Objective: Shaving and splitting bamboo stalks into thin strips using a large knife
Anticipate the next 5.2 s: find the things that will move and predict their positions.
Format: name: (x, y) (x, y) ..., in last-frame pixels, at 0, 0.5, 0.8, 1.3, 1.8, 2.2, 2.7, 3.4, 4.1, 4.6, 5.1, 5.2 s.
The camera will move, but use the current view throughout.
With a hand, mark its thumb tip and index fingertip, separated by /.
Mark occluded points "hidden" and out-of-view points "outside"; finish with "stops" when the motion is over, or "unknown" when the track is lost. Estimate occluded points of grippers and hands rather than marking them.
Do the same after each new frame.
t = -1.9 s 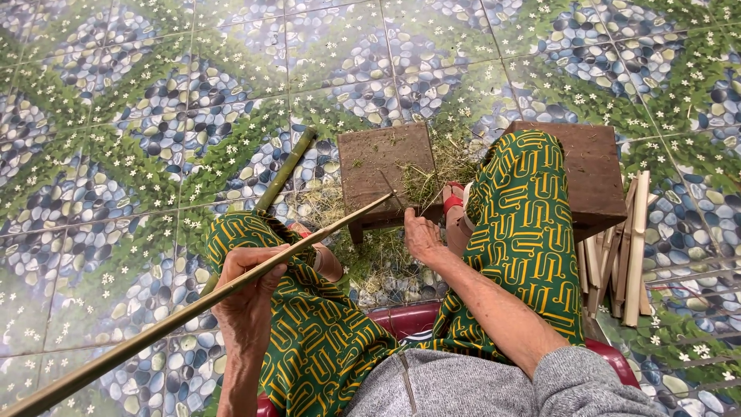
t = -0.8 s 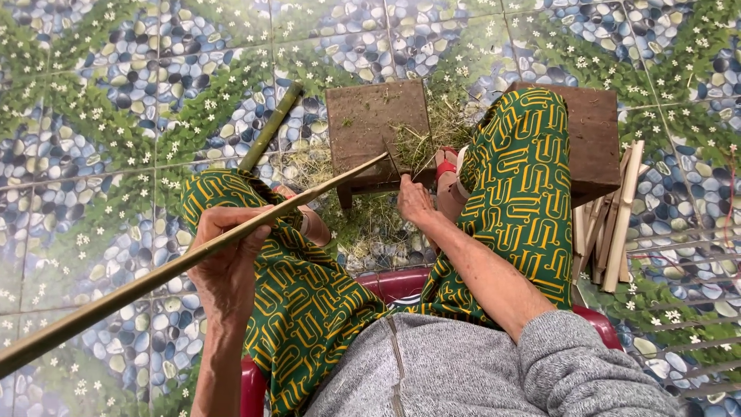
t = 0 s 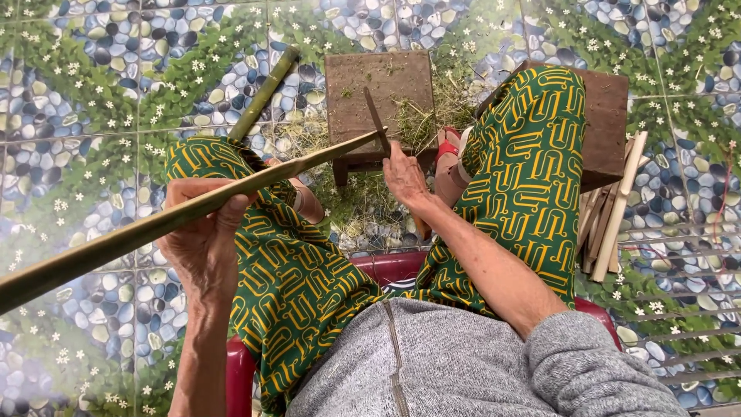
long split bamboo strip: (211, 200) (188, 189) (188, 189) (175, 195) (181, 194) (180, 198) (184, 199) stops
large knife with orange wooden handle: (389, 155) (386, 165) (381, 171) (389, 168) (381, 167) (378, 168) (381, 171) (372, 175) (365, 176) (359, 179) (363, 176) (357, 179)
left hand: (238, 190)/(229, 189) (204, 184)/(192, 184) (210, 183)/(199, 184) (208, 185)/(199, 184) (216, 190)/(203, 185) (221, 190)/(208, 185) (226, 192)/(214, 186) stops
right hand: (384, 160)/(384, 150) (380, 155)/(377, 163) (372, 156)/(373, 166) (380, 155)/(382, 164) (371, 155)/(373, 169) (367, 157)/(369, 171) (371, 156)/(372, 172) (359, 163)/(361, 179) (351, 164)/(354, 184) stops

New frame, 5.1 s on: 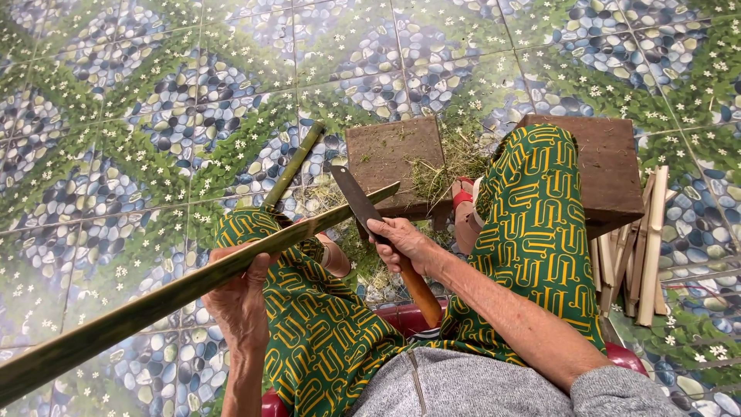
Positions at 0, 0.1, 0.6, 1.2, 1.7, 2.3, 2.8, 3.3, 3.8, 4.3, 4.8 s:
large knife with orange wooden handle: (380, 234) (375, 236) (380, 234) (382, 233) (384, 231) (397, 229) stops
right hand: (366, 223)/(372, 242) (364, 226)/(373, 246) (368, 223)/(373, 241) (371, 221)/(375, 239) (375, 219)/(377, 236) (387, 216)/(386, 228) stops

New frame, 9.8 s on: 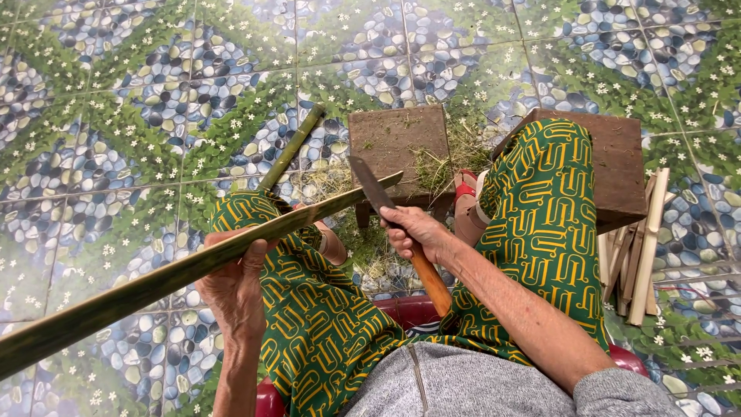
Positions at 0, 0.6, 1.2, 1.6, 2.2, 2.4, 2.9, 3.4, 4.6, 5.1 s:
long split bamboo strip: (223, 251) (220, 257) (195, 240) (199, 244) (212, 254) (213, 254) (211, 253) (211, 254) (211, 247) (212, 234)
left hand: (263, 242)/(254, 236) (264, 237)/(258, 233) (146, 233)/(104, 217) (101, 238)/(61, 237) (108, 256)/(86, 262) (107, 257)/(86, 264) (107, 256)/(85, 258) (105, 257)/(86, 258) (129, 247)/(88, 249) (156, 241)/(92, 229)
right hand: (382, 209)/(385, 224) (377, 216)/(381, 231) (398, 215)/(395, 227) (398, 216)/(395, 229) (386, 221)/(387, 233) (383, 221)/(384, 235) (381, 221)/(384, 236) (384, 220)/(386, 234) (380, 219)/(379, 234) (384, 214)/(385, 229)

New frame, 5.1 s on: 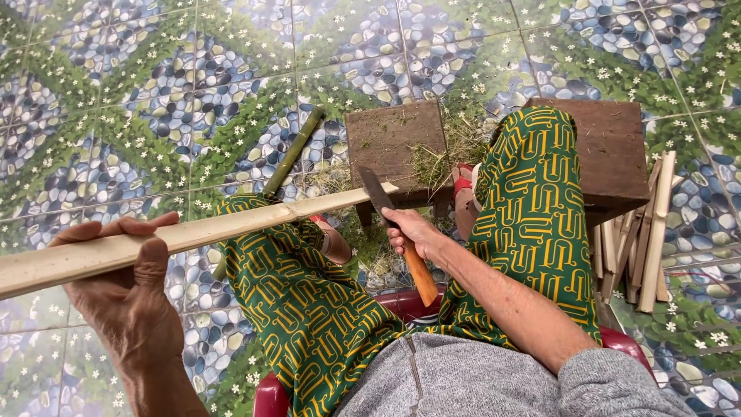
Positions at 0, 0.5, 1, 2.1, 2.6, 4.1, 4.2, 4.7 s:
long split bamboo strip: (208, 231) (203, 232) (202, 230) (218, 246) (225, 244) (193, 235) stops
large knife with orange wooden handle: (393, 224) (403, 214) (371, 210) (388, 207) (384, 205) (397, 212) (398, 214) (393, 217)
left hand: (155, 238)/(97, 230) (172, 236)/(111, 232) (183, 235)/(120, 235) (226, 254)/(156, 244) (227, 254)/(158, 244) (186, 246)/(126, 241) stops
right hand: (382, 210)/(384, 224) (393, 210)/(393, 211) (381, 221)/(374, 199) (390, 215)/(387, 210) (387, 213)/(385, 209) (388, 203)/(391, 209) (388, 204)/(389, 209) (380, 208)/(383, 212)

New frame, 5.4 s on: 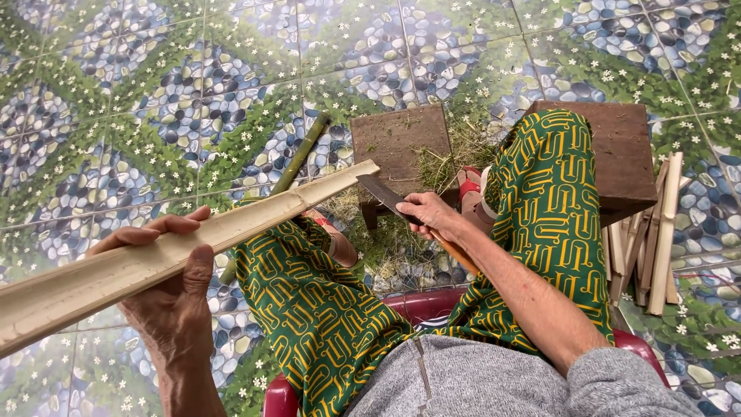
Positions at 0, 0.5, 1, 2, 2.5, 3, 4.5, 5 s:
long split bamboo strip: (211, 235) (209, 235) (160, 261) (163, 280) (210, 264) (210, 263) (228, 267) (228, 266)
large knife with orange wooden handle: (411, 218) (401, 220) (408, 215) (401, 209) (399, 217) (388, 222) (396, 224) (384, 237)
left hand: (204, 244)/(148, 240) (200, 243)/(145, 240) (232, 236)/(170, 224) (235, 250)/(221, 231) (251, 250)/(235, 234) (250, 255)/(236, 239) (253, 264)/(252, 253) (254, 261)/(248, 252)
right hand: (398, 208)/(402, 213) (389, 210)/(393, 215) (398, 210)/(402, 205) (391, 195)/(397, 195) (385, 204)/(387, 213) (375, 208)/(377, 220) (380, 214)/(380, 225) (369, 220)/(369, 238)

